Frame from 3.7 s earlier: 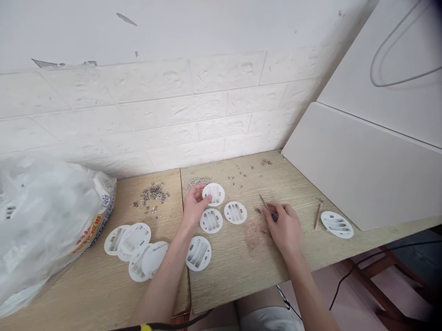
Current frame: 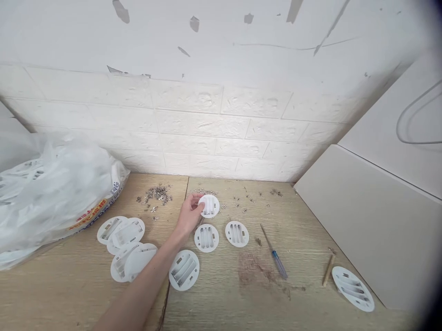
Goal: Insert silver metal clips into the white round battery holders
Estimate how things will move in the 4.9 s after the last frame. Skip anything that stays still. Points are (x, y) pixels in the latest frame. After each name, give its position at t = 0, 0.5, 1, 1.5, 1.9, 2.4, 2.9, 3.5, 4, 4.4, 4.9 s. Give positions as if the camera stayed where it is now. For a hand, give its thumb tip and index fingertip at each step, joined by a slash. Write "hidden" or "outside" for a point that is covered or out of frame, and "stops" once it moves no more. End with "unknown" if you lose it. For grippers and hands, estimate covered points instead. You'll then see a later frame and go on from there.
white round battery holder: (209, 205) (206, 203) (205, 204) (207, 207) (208, 210) (211, 211) (212, 206) (225, 220) (220, 224) (215, 223) (213, 221)
blue-handled screwdriver: (274, 252) (274, 252) (274, 252) (272, 245) (280, 247) (283, 248) (235, 244) (248, 246) (249, 247) (240, 243) (242, 243)
left hand: (207, 202)/(204, 197) (204, 200)/(200, 194) (204, 205)/(201, 195) (207, 208)/(207, 197) (207, 209)/(211, 200) (211, 208)/(213, 208) (211, 204)/(215, 200) (227, 226)/(233, 218) (225, 230)/(227, 207) (223, 227)/(221, 202) (222, 229)/(225, 207)

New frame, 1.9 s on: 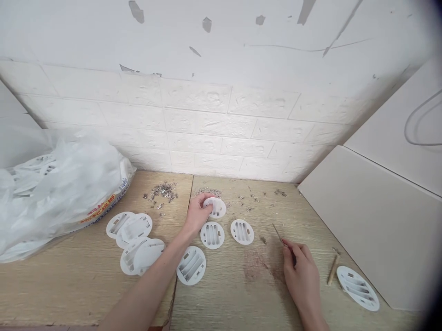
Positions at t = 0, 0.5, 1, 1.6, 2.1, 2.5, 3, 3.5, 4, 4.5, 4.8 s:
white round battery holder: (215, 208) (218, 208) (218, 203) (233, 217) (226, 221) (222, 220) (221, 218) (222, 222) (223, 224) stops
blue-handled screwdriver: (285, 246) (289, 247) (241, 241) (254, 243) (256, 245) (246, 240) stops
left hand: (213, 206)/(217, 198) (218, 206)/(219, 205) (217, 201)/(222, 198) (234, 223)/(241, 215) (232, 227)/(234, 205) (230, 224)/(227, 200) (230, 225)/(232, 204) (234, 228)/(230, 216) (235, 227)/(231, 217) stops
right hand: (286, 246)/(281, 239) (288, 246)/(282, 242) (244, 244)/(236, 235) (252, 241)/(245, 236) (252, 243)/(247, 237) (243, 238)/(235, 229) (245, 237)/(238, 232) (242, 236)/(237, 235) (244, 235)/(239, 234) (243, 238)/(234, 226) (241, 238)/(234, 228)

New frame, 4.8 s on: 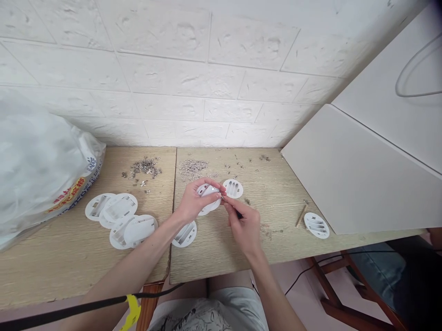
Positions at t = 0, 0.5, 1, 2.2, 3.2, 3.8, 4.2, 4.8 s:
white round battery holder: (209, 197) (210, 199) (213, 201) (212, 200) (213, 200) stops
left hand: (222, 196)/(218, 189) (217, 187)/(221, 188) (215, 187)/(221, 192) (214, 189)/(222, 189) (223, 194)/(223, 192) (221, 191)/(226, 194) (216, 188)/(224, 191) (222, 194)/(224, 196)
right hand: (227, 204)/(220, 196) (228, 206)/(221, 202) (225, 203)/(220, 204) (228, 204)/(223, 203) (228, 202)/(223, 202) (228, 207)/(224, 209) (225, 206)/(223, 209) (227, 203)/(223, 203)

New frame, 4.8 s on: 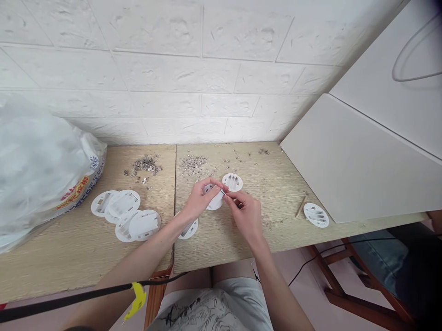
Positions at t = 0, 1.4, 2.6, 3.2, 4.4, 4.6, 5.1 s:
white round battery holder: (213, 196) (214, 194) (215, 204) (216, 206) stops
left hand: (221, 186)/(224, 189) (219, 181)/(223, 181) (221, 183)/(224, 189) (222, 185)/(224, 188) (219, 186)/(219, 179) (214, 180)/(216, 176) (216, 182)/(219, 179)

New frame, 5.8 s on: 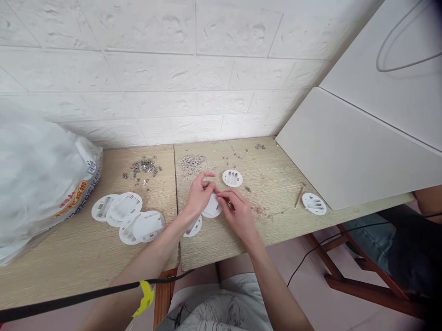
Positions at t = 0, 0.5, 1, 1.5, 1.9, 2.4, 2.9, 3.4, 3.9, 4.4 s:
white round battery holder: (212, 204) (226, 199) (228, 216) (227, 212) (226, 212) (226, 210) (228, 214) (224, 218) (221, 210) (223, 212)
blue-handled screwdriver: (227, 202) (245, 212) (243, 218) hidden hidden hidden (250, 216) (244, 229) (248, 222) (237, 217)
left hand: (217, 182)/(216, 176) (216, 181)/(217, 178) (226, 211)/(227, 207) (219, 206)/(222, 201) (218, 207)/(222, 204) (219, 206)/(220, 204) (217, 209)/(221, 207) (217, 227)/(217, 223) (224, 219)/(224, 205) (221, 220)/(226, 202)
right hand: (221, 198)/(216, 197) (231, 206)/(232, 211) (233, 213)/(230, 208) (234, 205)/(233, 204) (233, 205)/(232, 207) (231, 204)/(231, 207) (240, 211)/(237, 211) (235, 223)/(228, 224) (244, 217)/(229, 207) (235, 215)/(224, 211)

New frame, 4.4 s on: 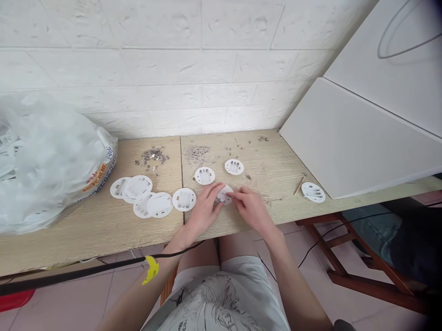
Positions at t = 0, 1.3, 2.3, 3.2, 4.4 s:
right hand: (235, 198)/(225, 194) (229, 203)/(223, 207) (231, 203)/(225, 203) (230, 203)/(228, 206) (231, 208)/(224, 209)

